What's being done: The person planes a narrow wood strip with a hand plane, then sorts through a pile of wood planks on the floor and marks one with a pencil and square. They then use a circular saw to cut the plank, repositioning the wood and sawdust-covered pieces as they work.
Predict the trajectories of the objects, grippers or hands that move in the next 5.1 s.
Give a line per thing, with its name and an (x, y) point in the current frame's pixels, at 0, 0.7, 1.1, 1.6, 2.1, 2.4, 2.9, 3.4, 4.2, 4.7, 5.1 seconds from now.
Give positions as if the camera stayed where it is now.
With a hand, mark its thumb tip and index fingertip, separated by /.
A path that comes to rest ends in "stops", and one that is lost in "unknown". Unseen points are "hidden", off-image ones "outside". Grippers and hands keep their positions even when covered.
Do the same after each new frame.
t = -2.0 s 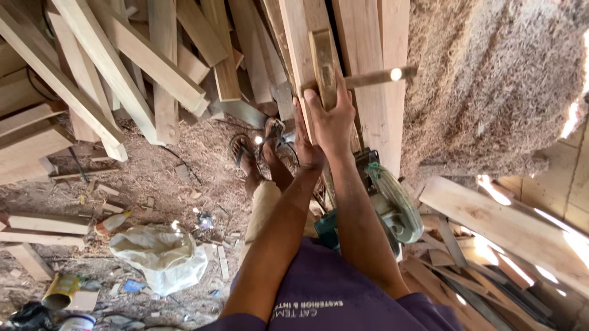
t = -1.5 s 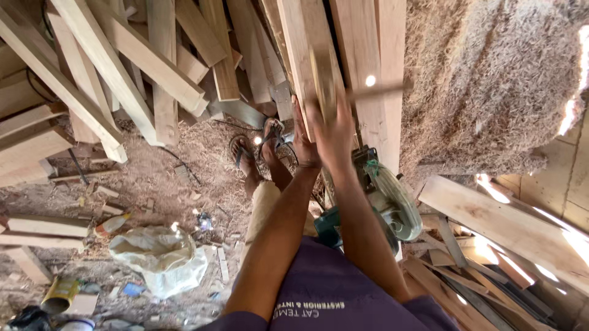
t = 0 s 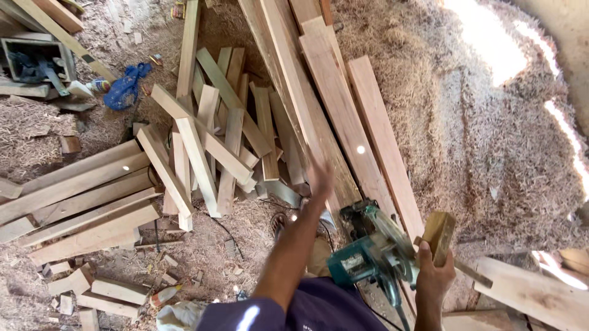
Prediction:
wooden marking gauge: (438, 239) (435, 231) (419, 208) (423, 205) (427, 208) (456, 228) (445, 320) (321, 230) (246, 268) (197, 275) (181, 282)
long narrow wood plank: (294, 87) (272, 70) (262, 69) (272, 71) (286, 92) (288, 92) (299, 115) stops
left hand: (327, 159)/(301, 141) (312, 134)/(286, 122) (311, 159)/(285, 141) (313, 134)/(286, 118) (314, 127)/(289, 117) (309, 121)/(287, 116) (278, 200)/(274, 197) (281, 236)/(285, 234) (252, 270)/(261, 267) (199, 274)/(207, 271) (182, 274)/(189, 284)
right hand: (424, 244)/(432, 243) (422, 235)/(429, 238) (406, 214)/(416, 216) (410, 212)/(421, 216) (414, 214)/(421, 217) (440, 234)/(450, 235) (439, 312)/(449, 322) (315, 253)/(334, 230) (210, 303)/(200, 273) outside (269, 254)/(275, 256)

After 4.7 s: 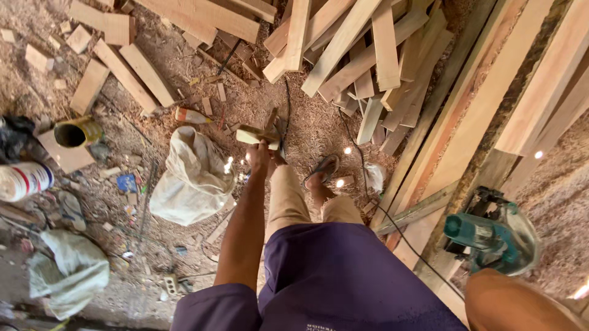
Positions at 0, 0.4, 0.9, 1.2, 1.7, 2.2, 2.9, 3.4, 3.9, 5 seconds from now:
wooden marking gauge: (258, 137) (229, 128) (227, 107) (237, 98) (237, 119) hidden hidden hidden hidden hidden
striped pencil: hidden hidden hidden (329, 225) (298, 225) (283, 219) (281, 227) (320, 192) hidden (398, 72)
tan wood plank with notched end: (385, 37) (385, 37) (385, 37) (385, 37) (385, 37) (385, 37) (385, 37) (385, 37) (357, 2) outside
pale whitish wood plank: (339, 44) (339, 44) (339, 44) (339, 44) (339, 44) (339, 44) (310, 35) (300, 31) (300, 31) hidden
left hand: (263, 138)/(268, 140) (238, 123)/(234, 136) (233, 102)/(240, 113) (242, 97)/(248, 102) (241, 126)/(242, 127) (285, 133)/(285, 127) (275, 81)/(268, 78) (302, 96)/(297, 104) (340, 46)/(333, 62) (323, 111)/(315, 89)
right hand: (522, 329)/outside (381, 180)/(380, 185) (340, 221)/(340, 228) (326, 227)/(325, 232) (296, 230)/(294, 232) (285, 222)/(285, 219) (282, 229)/(283, 226) (320, 190)/(317, 190) (338, 50)/(345, 51) (390, 70)/(401, 72)

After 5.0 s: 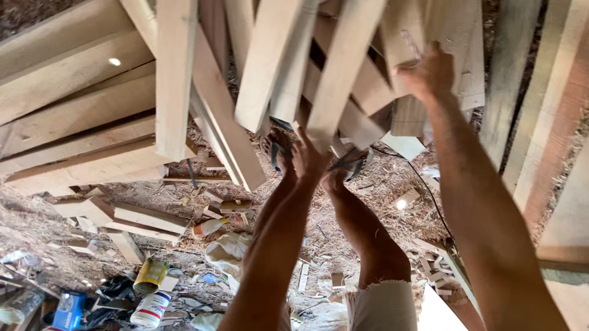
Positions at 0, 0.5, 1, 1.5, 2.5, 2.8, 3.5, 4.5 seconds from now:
striped pencil: (411, 46) (286, 108) hidden hidden (272, 160) (425, 136) hidden hidden
light brown wood plank: (221, 115) (221, 115) (221, 115) (244, 161) hidden hidden hidden hidden
flat beige wood plank: (342, 69) (258, 40) (363, 41) stops
pinkish wood plank: (366, 81) (366, 81) (329, 85) (257, 67) hidden hidden hidden hidden
greenish wood plank: (403, 41) (403, 41) (403, 41) (403, 41) (403, 41) (403, 41) (261, 7) (208, 36)
yellowish wood plank: (410, 106) (410, 106) (410, 106) (410, 106) (410, 106) (410, 106) (349, 53) (384, 54)
left hand: (326, 151)/(299, 130) (217, 141)/(188, 121) (296, 102)/(299, 96) (290, 95)/(291, 74) (260, 139)/(256, 133) (272, 122)/(267, 101) (201, 66)/(175, 70) (197, 144)/(173, 137)
right hand: (393, 55)/(417, 38) (290, 92)/(286, 91) (348, 87)/(339, 84) (236, 145)/(226, 143) (265, 163)/(260, 159) (422, 127)/(418, 131) (315, 99)/(319, 83) (311, 142)/(323, 115)

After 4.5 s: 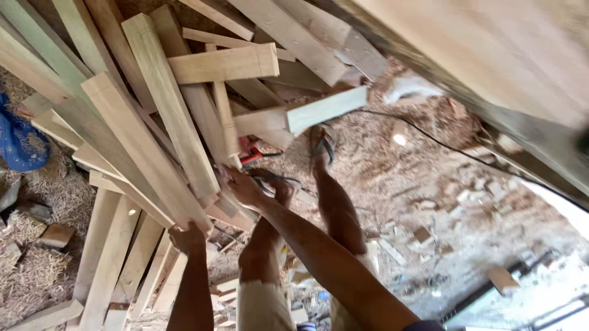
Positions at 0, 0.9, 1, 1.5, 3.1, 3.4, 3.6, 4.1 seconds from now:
orange tape measure: hidden hidden hidden hidden hidden hidden (105, 298) (294, 267)
striped pencil: hidden (409, 218) (448, 189) (521, 115) outside outside outside (273, 159)
left hand: (188, 218)/(174, 224) (204, 141)/(183, 129) outside outside unknown
right hand: (215, 173)/(209, 149) (402, 220)/(396, 215) (441, 195)/(436, 204) (514, 131)/(501, 134) outside unknown

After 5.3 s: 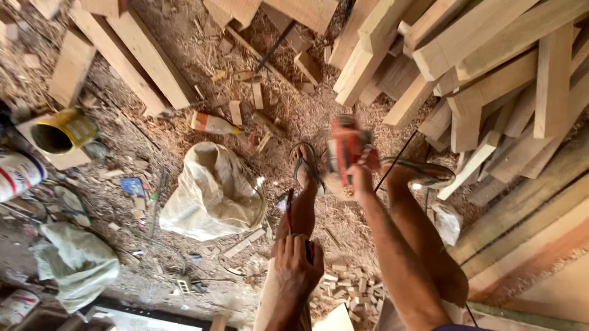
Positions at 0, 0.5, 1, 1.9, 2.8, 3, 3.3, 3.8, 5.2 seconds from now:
red electric planer: (350, 152) (226, 69) (255, 92) stops
orange tape measure: (308, 251) (284, 251) (301, 232) outside outside outside outside outside outside
striped pencil: hidden hidden (275, 103) outside outside outside outside outside outside
left hand: (314, 244)/(306, 241) (290, 238)/(283, 240) (308, 223)/(298, 224) outside/(567, 314) outside outside outside outside outside
right hand: (347, 167)/(347, 160) (225, 79)/(218, 65) (265, 102)/(266, 117) outside outside outside outside outside outside

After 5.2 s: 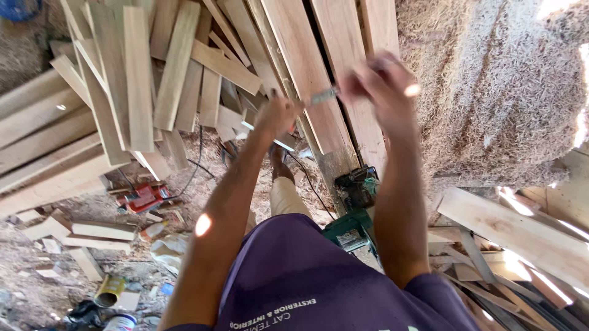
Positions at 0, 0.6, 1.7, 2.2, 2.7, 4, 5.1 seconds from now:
long narrow wood plank: (304, 60) (304, 60) outside outside (283, 16) (280, 4) (280, 4)
teal circular saw: (357, 216) (357, 216) (357, 216) (357, 216) (357, 216) (394, 281) (221, 32)
orange tape measure: (283, 115) (237, 193) (237, 184) (227, 181) (222, 187) hidden hidden
left hand: (303, 103)/(296, 119) (249, 171)/(242, 181) (241, 160)/(235, 159) (225, 166)/(224, 173) (238, 177)/(224, 176) (326, 166)/(354, 151) (279, 106)/(265, 86)
right hand: (363, 70)/(357, 75) outside (307, 137)/(321, 122) (292, 104)/(308, 85) (312, 125)/(335, 105) (378, 283)/(384, 280) (277, 101)/(284, 90)

